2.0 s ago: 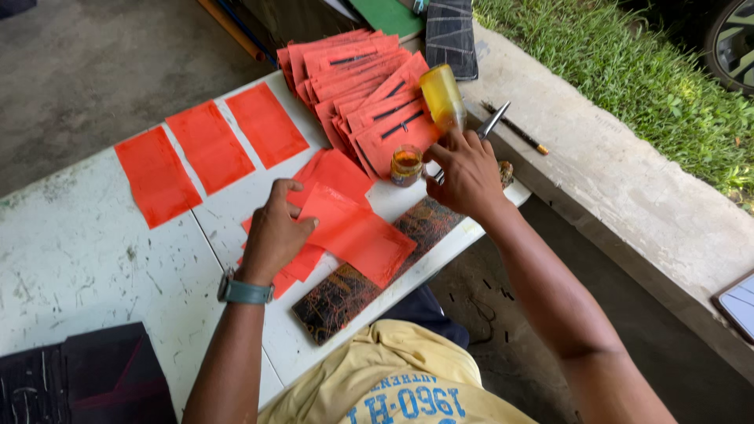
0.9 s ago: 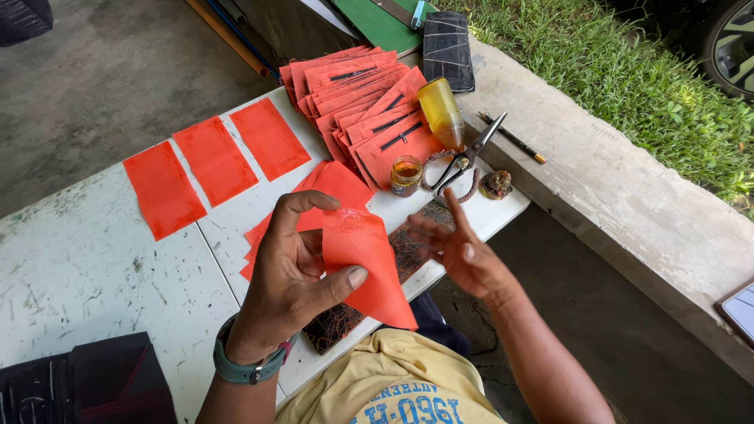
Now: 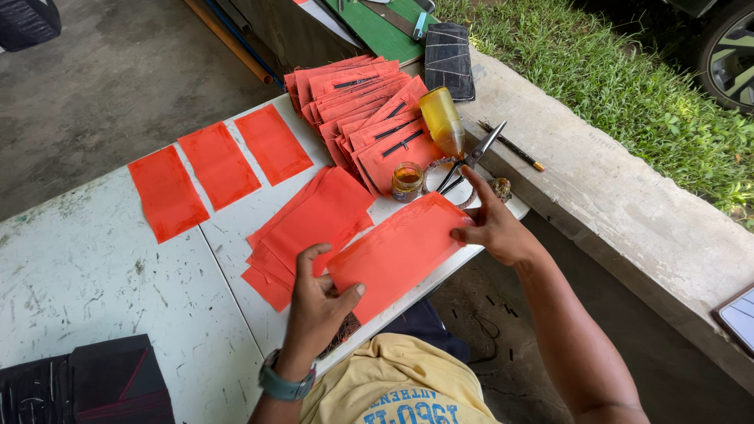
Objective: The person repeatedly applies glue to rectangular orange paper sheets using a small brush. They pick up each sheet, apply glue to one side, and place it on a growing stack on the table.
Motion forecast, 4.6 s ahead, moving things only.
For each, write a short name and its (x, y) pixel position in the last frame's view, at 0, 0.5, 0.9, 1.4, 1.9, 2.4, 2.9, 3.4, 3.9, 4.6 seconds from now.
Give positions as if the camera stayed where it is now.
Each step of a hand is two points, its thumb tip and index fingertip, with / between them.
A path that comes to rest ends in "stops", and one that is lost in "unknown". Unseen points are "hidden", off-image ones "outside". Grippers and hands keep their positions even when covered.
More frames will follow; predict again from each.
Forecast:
orange rectangular sheet: (398, 253) (382, 260) (381, 265) (380, 250) (379, 265) stops
left hand: (360, 287)/(331, 247) (348, 281)/(320, 254) (349, 287)/(323, 256) (355, 284)/(327, 254) (349, 291)/(322, 260) (349, 290)/(319, 260) (345, 288)/(317, 256) (348, 289)/(321, 257) (349, 288)/(320, 256) (344, 284)/(316, 249)
right hand: (452, 235)/(463, 168) (463, 297)/(455, 231) (437, 251)/(480, 211) (447, 225)/(480, 176) (449, 292)/(443, 236) (411, 356)/(378, 290) (454, 297)/(430, 240) (434, 192)/(412, 176) (432, 187)/(408, 171) (469, 289)/(440, 223)

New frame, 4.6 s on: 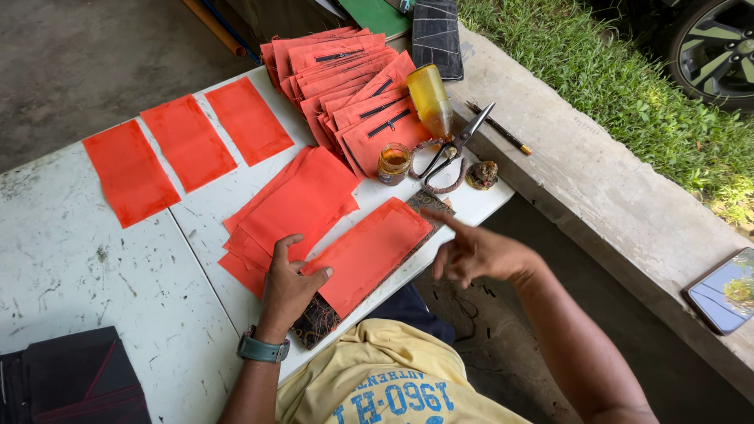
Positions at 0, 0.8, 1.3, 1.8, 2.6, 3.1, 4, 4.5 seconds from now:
left hand: (329, 272)/(299, 237) (335, 269)/(300, 232) (347, 251)/(318, 213) (352, 254)/(324, 212) (349, 265)/(335, 215) (349, 264)/(336, 212) (350, 264)/(337, 216) (355, 258)/(337, 213)
right hand: (458, 276)/(429, 210) (425, 307)/(404, 240) (388, 336)/(345, 305) (417, 319)/(379, 281) (386, 329)/(345, 305) (395, 330)/(354, 306) (406, 172)/(392, 162) (454, 269)/(424, 211)

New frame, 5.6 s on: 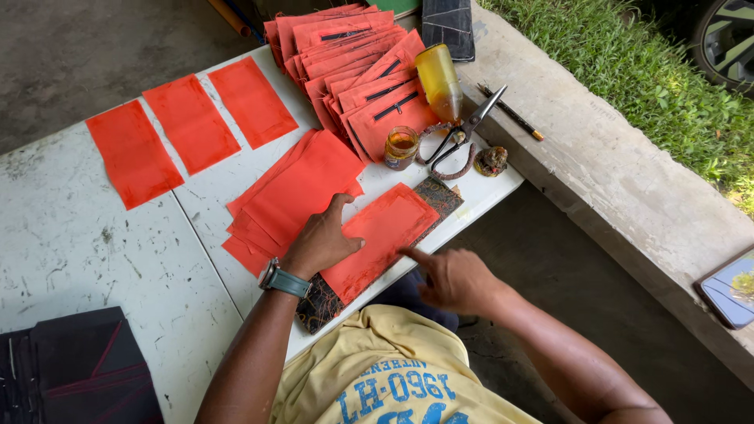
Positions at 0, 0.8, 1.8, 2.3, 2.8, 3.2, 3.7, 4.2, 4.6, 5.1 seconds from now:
orange rectangular sheet: (377, 241) (380, 238) (388, 242) (389, 239) (457, 266) (406, 211) (656, 238) (470, 228) (399, 220) (381, 216)
left hand: (362, 242)/(347, 196) (369, 239)/(357, 194) (399, 203)/(396, 155) (411, 239)/(403, 203) (458, 285)/(436, 231) (412, 185)/(378, 158) (660, 262)/(613, 192) (442, 176)/(411, 153) (370, 184)/(344, 171) (345, 180)/(318, 170)
right hand: (427, 291)/(401, 245) (427, 302)/(395, 245) (429, 166)/(416, 135) (425, 156)/(398, 150) (454, 164)/(423, 149) (517, 141)/(525, 92) (606, 147)/(639, 100) (603, 171)/(635, 126) (572, 184)/(594, 141) (530, 214)/(535, 167)

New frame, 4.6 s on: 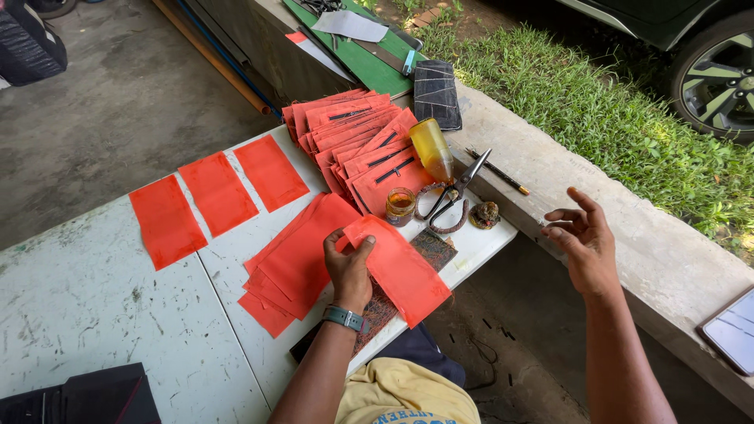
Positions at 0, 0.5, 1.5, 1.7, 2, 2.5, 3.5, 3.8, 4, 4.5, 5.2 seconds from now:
orange rectangular sheet: (398, 270) (382, 267) (365, 261) (365, 264) (365, 261) (366, 259) (366, 259) (366, 259) (365, 262) (361, 259) (370, 259)
left hand: (370, 238)/(347, 227) (348, 235)/(324, 227) (328, 229)/(304, 230) (327, 230)/(305, 230) (329, 230)/(308, 230) (331, 229)/(308, 229) (334, 232)/(309, 229) (333, 230)/(309, 228) (332, 230)/(306, 227) (331, 232)/(307, 228) (337, 232)/(313, 228)
right hand: (555, 231)/(570, 192) (517, 261)/(518, 217) (430, 344)/(400, 295) (423, 339)/(401, 286) (416, 342)/(391, 283) (431, 327)/(395, 291) (410, 211)/(401, 203) (412, 287)/(385, 254) (426, 328)/(390, 297) (441, 308)/(412, 270) (423, 328)/(394, 300)

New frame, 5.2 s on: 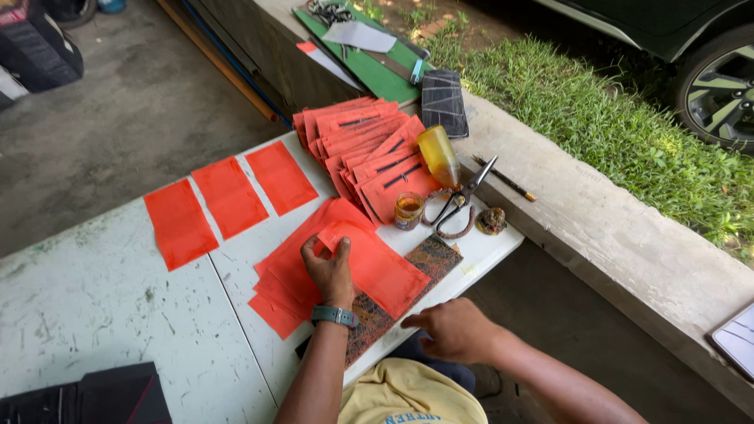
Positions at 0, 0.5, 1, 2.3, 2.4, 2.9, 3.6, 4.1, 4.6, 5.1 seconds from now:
orange rectangular sheet: (377, 266) (392, 267) (399, 264) (165, 346) (156, 354) (142, 338) (116, 290) (127, 264) (134, 271) (134, 257)
left hand: (345, 238)/(321, 234) (384, 248)/(359, 227) (393, 268)/(362, 243) (122, 374)/(21, 360) (107, 379)/(6, 369) (93, 318)/(33, 301) (82, 259)/(38, 240) (98, 233)/(62, 218) (102, 242)/(47, 228) (138, 273)/(123, 256)
right hand: (430, 335)/(401, 307) (468, 289)/(454, 237) (473, 282)/(454, 227) (461, 271)/(489, 219) (461, 269)/(490, 217) (468, 258)/(499, 208) (466, 235)/(498, 186) (505, 247)/(527, 210) (524, 255)/(540, 239) (518, 261)/(531, 246)

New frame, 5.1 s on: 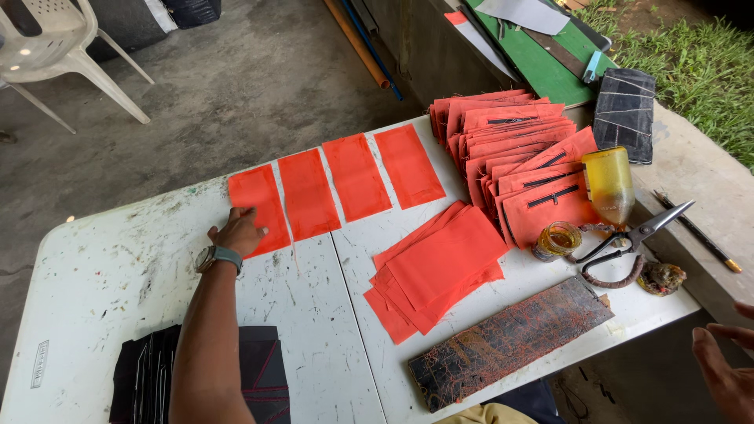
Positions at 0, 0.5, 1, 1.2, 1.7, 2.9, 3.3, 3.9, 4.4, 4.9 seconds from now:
orange rectangular sheet: (259, 211) (264, 203) (259, 194) (257, 195) (257, 192) (262, 212) stops
orange rectangular sheet: (445, 257) (445, 257) (445, 257) (445, 257) (445, 257) (445, 257) (445, 249) (439, 251) (440, 268) (445, 281)
left hand: (264, 229)/(252, 209) (268, 222)/(260, 200) (256, 210)/(239, 183) (256, 211)/(244, 191) (260, 201)/(252, 192) (520, 335)/(517, 257) (447, 282)/(425, 253) (422, 245)/(410, 245) (434, 282)/(439, 271) (451, 295)/(458, 284)
right hand: (697, 333)/(724, 322) (689, 340)/(750, 305) (675, 343)/(733, 304) (674, 342)/(724, 301) (671, 341)/(715, 300) (681, 338)/(741, 302) (637, 324)/(672, 286) (622, 293)/(644, 251) (578, 241)/(554, 224) (611, 257)/(570, 229)

